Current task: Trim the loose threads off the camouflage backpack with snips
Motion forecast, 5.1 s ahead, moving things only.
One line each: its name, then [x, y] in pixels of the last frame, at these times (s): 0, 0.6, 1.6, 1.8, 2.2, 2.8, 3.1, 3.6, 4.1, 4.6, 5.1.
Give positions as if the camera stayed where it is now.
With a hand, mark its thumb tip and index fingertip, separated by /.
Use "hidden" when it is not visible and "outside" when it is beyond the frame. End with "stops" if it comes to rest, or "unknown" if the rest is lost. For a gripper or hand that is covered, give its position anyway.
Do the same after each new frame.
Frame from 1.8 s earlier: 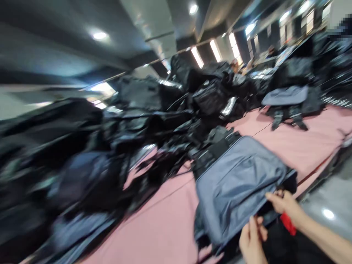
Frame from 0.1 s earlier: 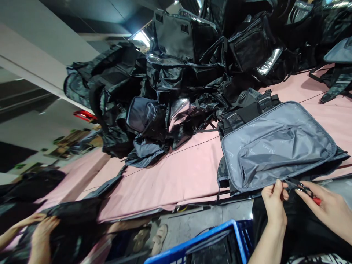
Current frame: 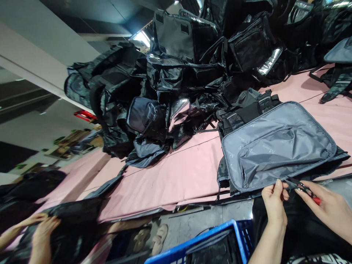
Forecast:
camouflage backpack with grey lining: [278, 145] [279, 146] [280, 147] [279, 146] [278, 144] [278, 146] [279, 149] [280, 151] [281, 155] [277, 158] [275, 161]
red-handled thread snips: [305, 190] [314, 185] [306, 189] [306, 188] [299, 187] [312, 182] [309, 184] [297, 185] [298, 186] [331, 186] [335, 185]
left hand: [223, 181]/[231, 190] [222, 181]/[229, 191] [221, 180]/[229, 192] [219, 180]/[228, 191] [218, 181]/[228, 192] [222, 190]/[225, 190] [215, 182]/[219, 180] [211, 177]/[215, 178] [208, 175]/[213, 177] [203, 171]/[208, 173] [223, 164]/[225, 168]
right hand: [243, 197]/[242, 188] [251, 192]/[250, 183] [243, 192]/[241, 186] [245, 193]/[241, 186] [240, 193]/[234, 186] [250, 186]/[245, 178] [244, 186]/[242, 181] [234, 186]/[231, 180] [234, 184]/[231, 179] [250, 171]/[251, 171] [250, 167]/[250, 175]

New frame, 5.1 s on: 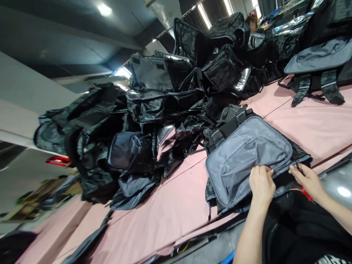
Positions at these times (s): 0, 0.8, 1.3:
camouflage backpack with grey lining: [251, 161] [250, 159] [248, 154]
red-handled thread snips: [301, 174] [284, 174] [285, 170]
right hand: [233, 172]/[237, 178] [225, 179]/[224, 178] [230, 177]/[227, 173]

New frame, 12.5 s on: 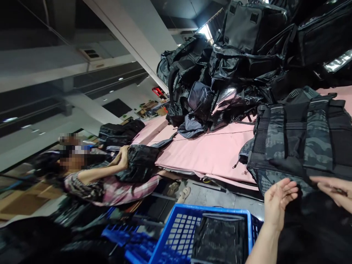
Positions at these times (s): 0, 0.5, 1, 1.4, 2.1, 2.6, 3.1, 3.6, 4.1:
camouflage backpack with grey lining: [300, 147] [292, 145] [285, 146] [286, 145] [287, 145] [292, 146] [322, 157] [337, 164] [342, 166]
red-handled thread snips: hidden [300, 183] [287, 176] [285, 178] [297, 179] [301, 186] outside outside outside
left hand: [221, 187]/[229, 184] [230, 188]/[230, 184] [231, 190]/[235, 190] [231, 192]/[236, 193] [224, 191]/[225, 190] [225, 192]/[226, 190] [248, 200]/[250, 196] [249, 196]/[252, 198] [251, 196]/[251, 198]

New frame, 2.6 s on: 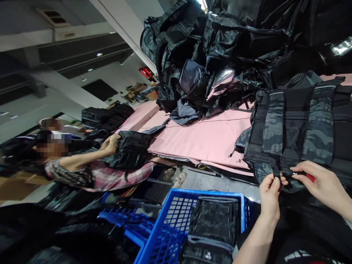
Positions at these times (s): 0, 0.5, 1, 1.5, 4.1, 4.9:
camouflage backpack with grey lining: [300, 134] [328, 146] [344, 153] [349, 155] [289, 160] [313, 163]
red-handled thread snips: [300, 175] outside outside outside hidden hidden
left hand: [221, 180]/[222, 178] [243, 187]/[246, 183] [246, 184]/[247, 186] [247, 184]/[246, 185] [165, 170]/[159, 166] [212, 178]/[231, 174]
right hand: [238, 177]/[235, 175] [284, 196]/[282, 191] [266, 197]/[263, 192] [265, 197]/[262, 192] unknown

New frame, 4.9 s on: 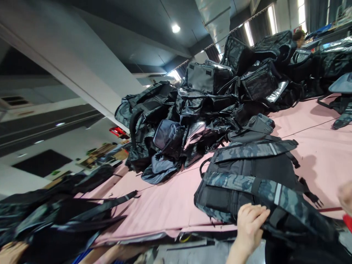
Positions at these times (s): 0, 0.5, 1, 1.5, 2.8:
camouflage backpack with grey lining: [253, 183] [261, 182] [258, 183] [255, 181] [253, 181]
red-handled thread snips: hidden [309, 209] [309, 226] [302, 218] [293, 216]
left hand: [198, 226]/[211, 213] [176, 230]/[177, 220] [233, 218]/[233, 213] [229, 220]/[229, 215] [218, 217]/[227, 219]

